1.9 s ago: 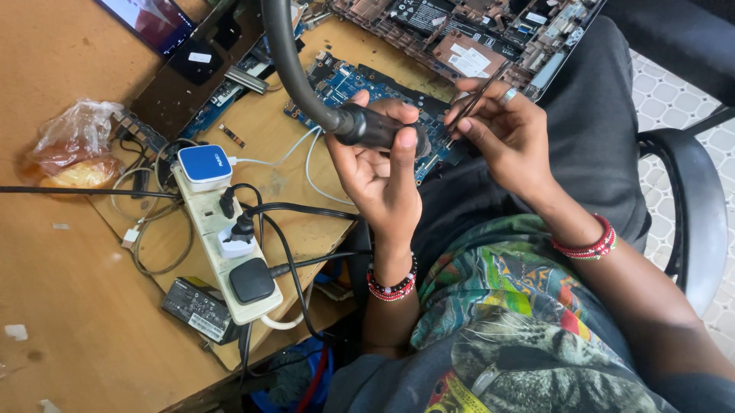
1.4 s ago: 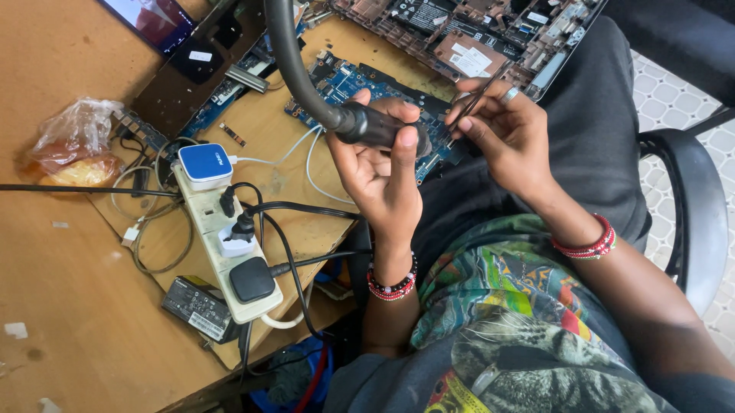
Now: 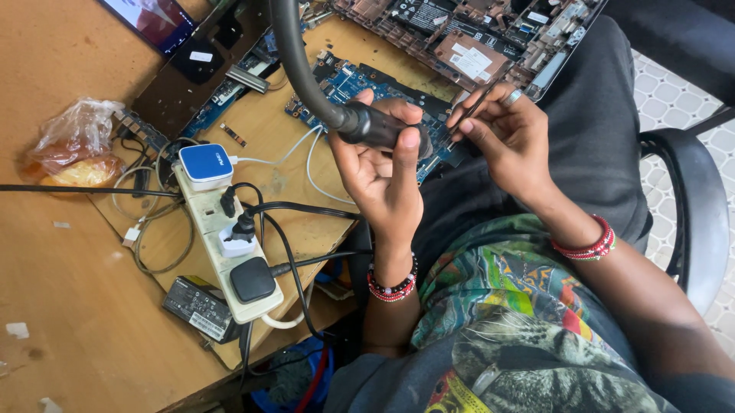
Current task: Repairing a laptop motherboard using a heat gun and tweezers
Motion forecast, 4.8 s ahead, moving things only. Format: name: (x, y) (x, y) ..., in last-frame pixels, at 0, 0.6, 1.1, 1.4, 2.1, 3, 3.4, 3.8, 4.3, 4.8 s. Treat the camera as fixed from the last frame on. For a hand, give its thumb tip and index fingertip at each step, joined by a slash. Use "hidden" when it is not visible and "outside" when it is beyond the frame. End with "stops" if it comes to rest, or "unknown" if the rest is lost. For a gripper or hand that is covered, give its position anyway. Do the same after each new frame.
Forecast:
black tweezers: (477, 102) (478, 103) (477, 105) (477, 105) (485, 111) stops
right hand: (460, 121)/(471, 109) (462, 122)/(472, 110) (463, 123)/(473, 111) (463, 123)/(472, 111) (472, 122)/(485, 114) (475, 123)/(489, 115) stops

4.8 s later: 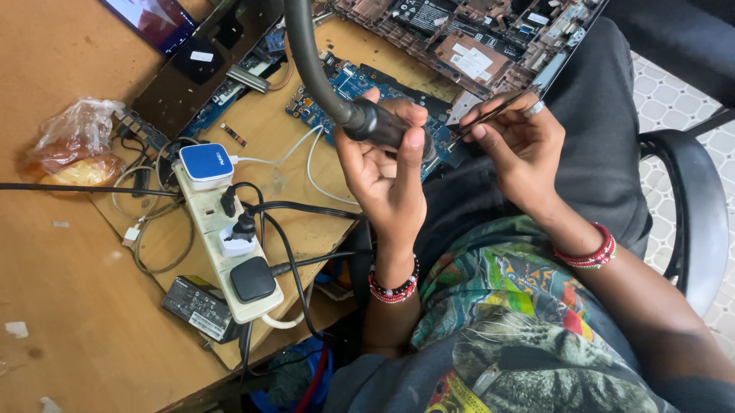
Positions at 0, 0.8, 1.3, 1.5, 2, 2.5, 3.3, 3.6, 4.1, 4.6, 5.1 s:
black tweezers: (489, 114) (486, 117) (491, 115) (492, 114) (491, 114) (488, 114) (476, 113) stops
right hand: (473, 124)/(490, 119) (471, 129)/(483, 120) (474, 126)/(488, 119) (476, 126)/(494, 121) (474, 126)/(488, 118) (473, 127)/(487, 121) (468, 126)/(475, 110) (465, 127)/(472, 108) (465, 125)/(470, 107) (465, 124)/(473, 113) (464, 124)/(474, 114)

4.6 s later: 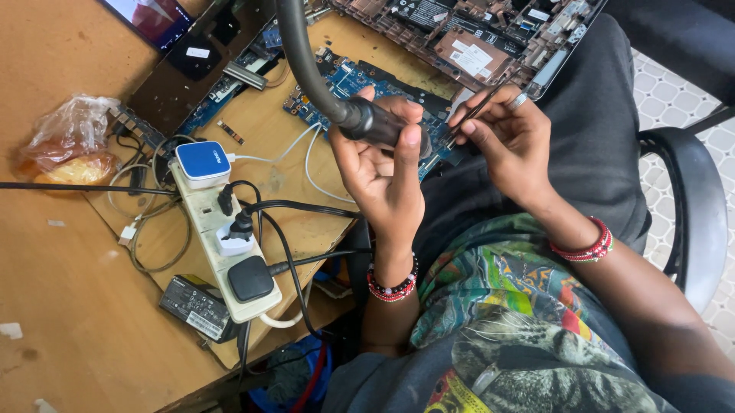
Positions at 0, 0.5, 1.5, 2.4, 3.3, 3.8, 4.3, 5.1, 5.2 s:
black tweezers: (475, 108) (475, 110) (499, 154) (478, 187) stops
right hand: (465, 121)/(473, 110) (464, 122)/(474, 112) (489, 154)/(502, 153) (460, 176)/(474, 185) (458, 174)/(469, 184) (460, 172)/(472, 182) stops

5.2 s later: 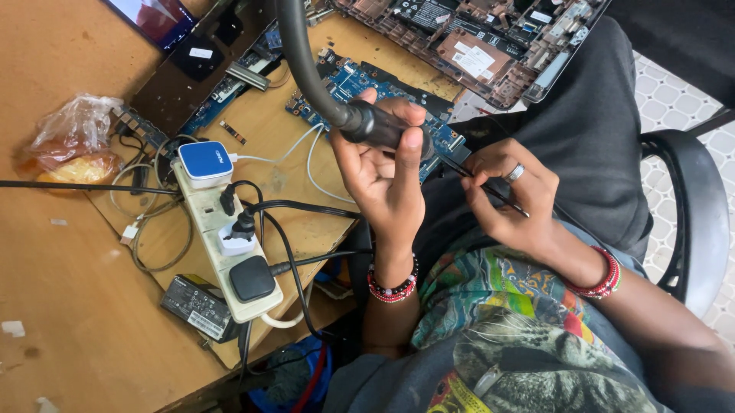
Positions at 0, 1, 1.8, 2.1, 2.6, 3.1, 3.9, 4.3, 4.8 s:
black tweezers: (485, 187) (486, 179) (486, 180) (489, 182) (488, 182) (486, 182) (489, 170) stops
right hand: (467, 172)/(481, 187) (468, 169)/(478, 178) (467, 170)/(478, 172) (472, 169)/(480, 179) (470, 170)/(480, 181) (467, 172)/(478, 181) (469, 167)/(477, 166) stops

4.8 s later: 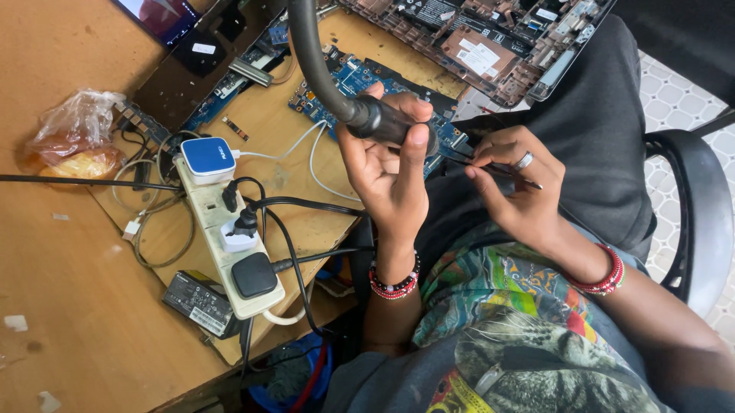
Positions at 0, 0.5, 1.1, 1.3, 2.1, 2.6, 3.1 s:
black heat gun handpiece: (389, 123) (388, 124) (387, 123) (387, 123) (386, 100) (403, 95) (402, 88)
black tweezers: (491, 168) (491, 171) (491, 175) (490, 175) (496, 156) (504, 151) (510, 145)
left hand: (417, 130)/(376, 93) (415, 129)/(374, 92) (414, 129)/(373, 91) (414, 129)/(373, 92) (416, 108)/(382, 67) (433, 95)/(414, 91) (429, 95)/(407, 83)
right hand: (471, 165)/(476, 164) (469, 165)/(475, 167) (470, 169)/(476, 171) (470, 169)/(475, 171) (480, 155)/(494, 153) (494, 149)/(502, 148) (488, 150)/(519, 138)

